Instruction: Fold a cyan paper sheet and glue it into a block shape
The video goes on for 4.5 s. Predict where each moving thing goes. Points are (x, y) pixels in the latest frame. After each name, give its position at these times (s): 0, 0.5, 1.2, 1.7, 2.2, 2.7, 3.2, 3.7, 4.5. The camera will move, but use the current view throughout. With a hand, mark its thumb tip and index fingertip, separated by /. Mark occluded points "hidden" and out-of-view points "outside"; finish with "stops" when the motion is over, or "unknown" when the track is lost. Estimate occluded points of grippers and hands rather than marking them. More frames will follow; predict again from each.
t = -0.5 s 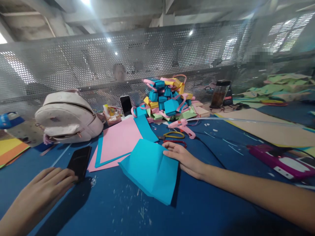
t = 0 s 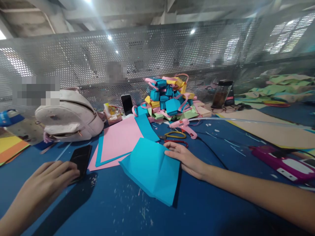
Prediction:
creased cyan paper sheet: (152, 170) (151, 171) (152, 173) (159, 182) (160, 185) (164, 186) (153, 166) (141, 155) (139, 153)
left hand: (72, 176)/(80, 176) (89, 169)/(91, 173) (136, 197)/(146, 171) (153, 213)/(157, 172) (164, 235)/(156, 170) (164, 217)/(167, 166) (127, 171)/(145, 152) (107, 142)/(109, 146) (116, 139)/(116, 140)
right hand: (165, 152)/(164, 147) (164, 152)/(164, 148) (164, 152)/(162, 149) (179, 177)/(165, 165) (182, 193)/(178, 181) (174, 202)/(171, 186) (167, 174)/(167, 171) (184, 181)/(159, 160) (167, 172)/(160, 179)

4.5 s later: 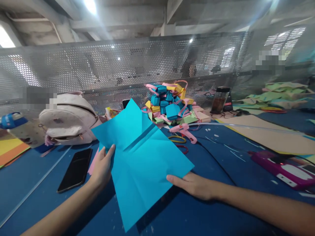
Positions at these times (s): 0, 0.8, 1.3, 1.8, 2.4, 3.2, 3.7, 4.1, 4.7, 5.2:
creased cyan paper sheet: (140, 156) (153, 179) (154, 181) (153, 183) (153, 185) (152, 184) (153, 185) (154, 186) (152, 184) (147, 174)
left hand: (118, 143)/(117, 143) (137, 167)/(130, 165) unknown
right hand: (168, 175)/(161, 183) (166, 159)/(169, 163) (165, 163)/(164, 156) unknown

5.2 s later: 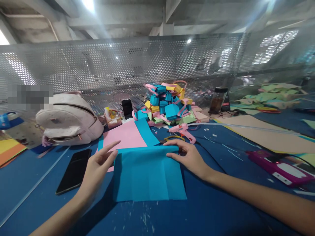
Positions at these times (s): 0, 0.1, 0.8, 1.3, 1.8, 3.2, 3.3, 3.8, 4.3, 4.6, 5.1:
creased cyan paper sheet: (148, 174) (145, 174) (142, 175) (146, 180) (144, 167) (139, 166) (139, 166) (141, 163) (142, 160) (140, 156) (143, 160)
left hand: (120, 152)/(119, 142) (122, 153)/(120, 141) (118, 157)/(115, 145) (122, 162)/(121, 153) (122, 165)/(120, 153) (116, 160)/(115, 155) (116, 159)/(115, 155) (114, 153)/(114, 152) (111, 149)/(112, 147) (116, 140)/(116, 133) (121, 143)/(122, 142)
right hand: (166, 153)/(164, 146) (166, 153)/(163, 144) (175, 146)/(183, 140) (168, 153)/(166, 147) (170, 155)/(167, 144) (168, 149)/(163, 145) (168, 149)/(163, 145) (171, 145)/(166, 140) (172, 146)/(168, 141) (170, 143)/(166, 137) (170, 142)/(165, 138)

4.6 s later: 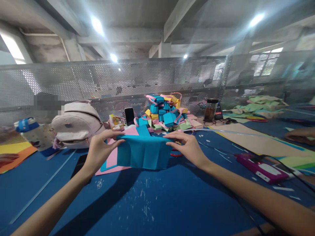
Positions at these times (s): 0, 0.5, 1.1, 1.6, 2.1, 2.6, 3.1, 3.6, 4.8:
creased cyan paper sheet: (144, 152) (146, 156) (149, 156) (144, 158) (143, 160) (146, 168) (150, 183) (152, 178) (149, 153)
left hand: (125, 139)/(125, 134) (129, 141)/(129, 141) (138, 153)/(141, 146) (136, 151)/(141, 145) (135, 152)/(139, 147) (134, 153)/(138, 147) (137, 157)/(142, 151) (127, 157)/(127, 152) (131, 142)/(127, 129)
right hand: (167, 142)/(164, 138) (167, 142)/(163, 139) (166, 143)/(163, 140) (152, 157)/(148, 142) (150, 150)/(146, 146) (150, 149)/(146, 148) (151, 154)/(146, 155) (158, 151)/(153, 153) (159, 135)/(159, 130)

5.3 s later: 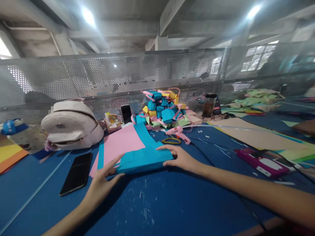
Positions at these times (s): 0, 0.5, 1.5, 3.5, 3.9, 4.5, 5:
creased cyan paper sheet: (144, 160) (146, 167) (148, 163) (144, 164) stops
right hand: (163, 164)/(158, 151) (161, 160)/(159, 156) (161, 153)/(162, 155) (159, 177)/(147, 174) (159, 175)/(147, 173) (159, 169)/(150, 167) (161, 172)/(151, 168)

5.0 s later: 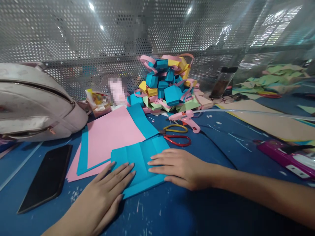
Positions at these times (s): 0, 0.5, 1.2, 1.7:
left hand: (123, 194)/(138, 174) (120, 193)/(130, 171) (108, 179)/(111, 156) (100, 175)/(102, 151)
right hand: (165, 179)/(150, 173) (166, 184)/(150, 176) (167, 186)/(150, 176) (167, 187)/(150, 176)

